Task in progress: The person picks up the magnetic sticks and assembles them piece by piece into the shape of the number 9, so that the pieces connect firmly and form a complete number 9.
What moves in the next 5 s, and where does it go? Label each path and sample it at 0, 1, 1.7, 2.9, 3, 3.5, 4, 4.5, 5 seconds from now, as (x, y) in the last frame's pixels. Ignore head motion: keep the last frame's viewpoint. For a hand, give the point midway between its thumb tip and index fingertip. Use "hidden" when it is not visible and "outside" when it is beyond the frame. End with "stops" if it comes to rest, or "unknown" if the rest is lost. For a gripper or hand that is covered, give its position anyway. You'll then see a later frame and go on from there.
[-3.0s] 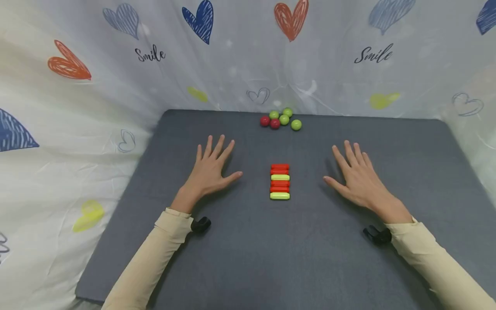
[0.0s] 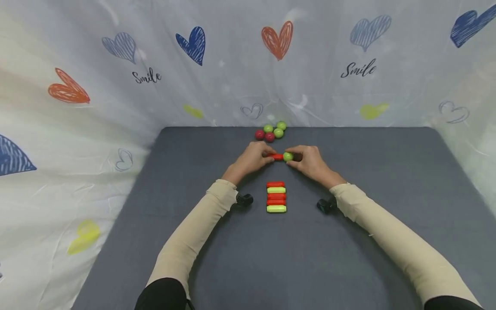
red magnetic ball: (260, 135) (260, 135) (260, 134) (260, 157) stops
left hand: (275, 157) (270, 163) (258, 132) (261, 157) (261, 157) (260, 155) (269, 173) (275, 183) (272, 182)

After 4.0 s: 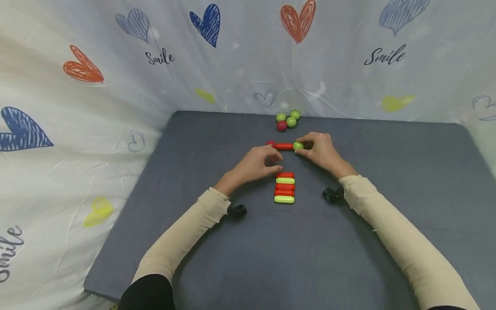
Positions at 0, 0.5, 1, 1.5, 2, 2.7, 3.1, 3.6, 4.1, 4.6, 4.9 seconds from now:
red magnetic stick: (285, 175) (286, 174) (284, 172) (271, 159) (269, 158) stops
green magnetic ball: (291, 122) (291, 122) (291, 122) (291, 122) (291, 122) (291, 122) (291, 122) (291, 122) (291, 123) (306, 123) (314, 141)
left hand: (280, 164) (285, 174) (282, 174) (269, 159) (268, 157) stops
right hand: (294, 146) (294, 146) (294, 146) (294, 146) (295, 146) (295, 146) (293, 145) (293, 123) (287, 123) (303, 123) (311, 139)

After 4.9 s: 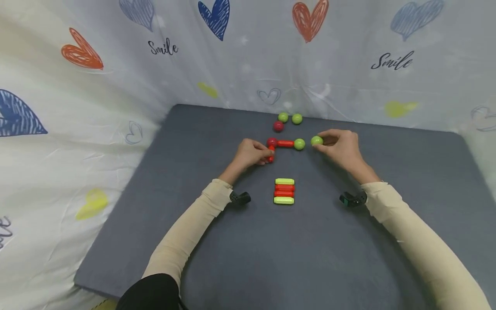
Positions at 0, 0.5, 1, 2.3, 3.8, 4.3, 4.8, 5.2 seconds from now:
lime green magnetic stick: (284, 182) (284, 182) (284, 182) (284, 182) (285, 165) stops
green magnetic ball: (317, 142) (285, 165) (272, 163) stops
right hand: (314, 141) (284, 165) (272, 163) (275, 168) (282, 168) stops

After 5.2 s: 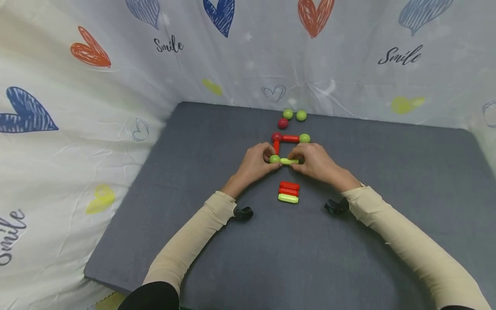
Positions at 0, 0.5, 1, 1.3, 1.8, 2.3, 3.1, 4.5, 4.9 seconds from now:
red magnetic stick: (289, 186) (289, 186) (289, 186) (289, 186) (289, 186) (290, 185) (313, 167) (308, 152) (306, 151)
left hand: (276, 159) (276, 160) (275, 160) (276, 160) (276, 159) (277, 159) (277, 156) (280, 136) (279, 133)
right hand: (288, 163) (292, 163) (307, 138) (309, 132) (294, 157) (287, 187) (312, 170) (307, 150) (305, 150)

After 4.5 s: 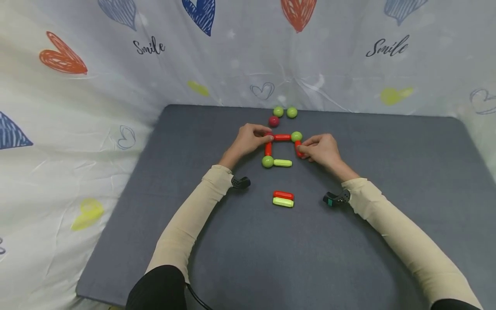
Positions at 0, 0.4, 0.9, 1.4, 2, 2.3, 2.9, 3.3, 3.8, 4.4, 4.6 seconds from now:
green magnetic ball: (291, 112) (291, 112) (291, 112) (291, 112) (291, 113) (303, 114) (313, 148) (297, 166) (293, 167) stops
left hand: (271, 135) (269, 132) (267, 159) (268, 163) stops
right hand: (298, 148) (297, 148) (296, 148) (298, 133) (288, 111) (301, 114) (313, 148) (297, 166) (296, 161) (296, 150) (293, 151)

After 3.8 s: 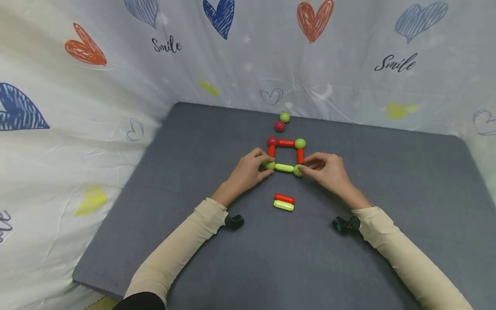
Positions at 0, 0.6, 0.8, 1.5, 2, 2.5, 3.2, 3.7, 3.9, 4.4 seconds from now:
red magnetic stick: (284, 199) (284, 199) (284, 199) (284, 199) (284, 199) (283, 199) (300, 185) (303, 180) stops
right hand: (300, 165) (300, 155) (298, 156) (299, 154) (290, 173) (281, 202) (298, 185) (303, 180) (300, 180) (299, 179)

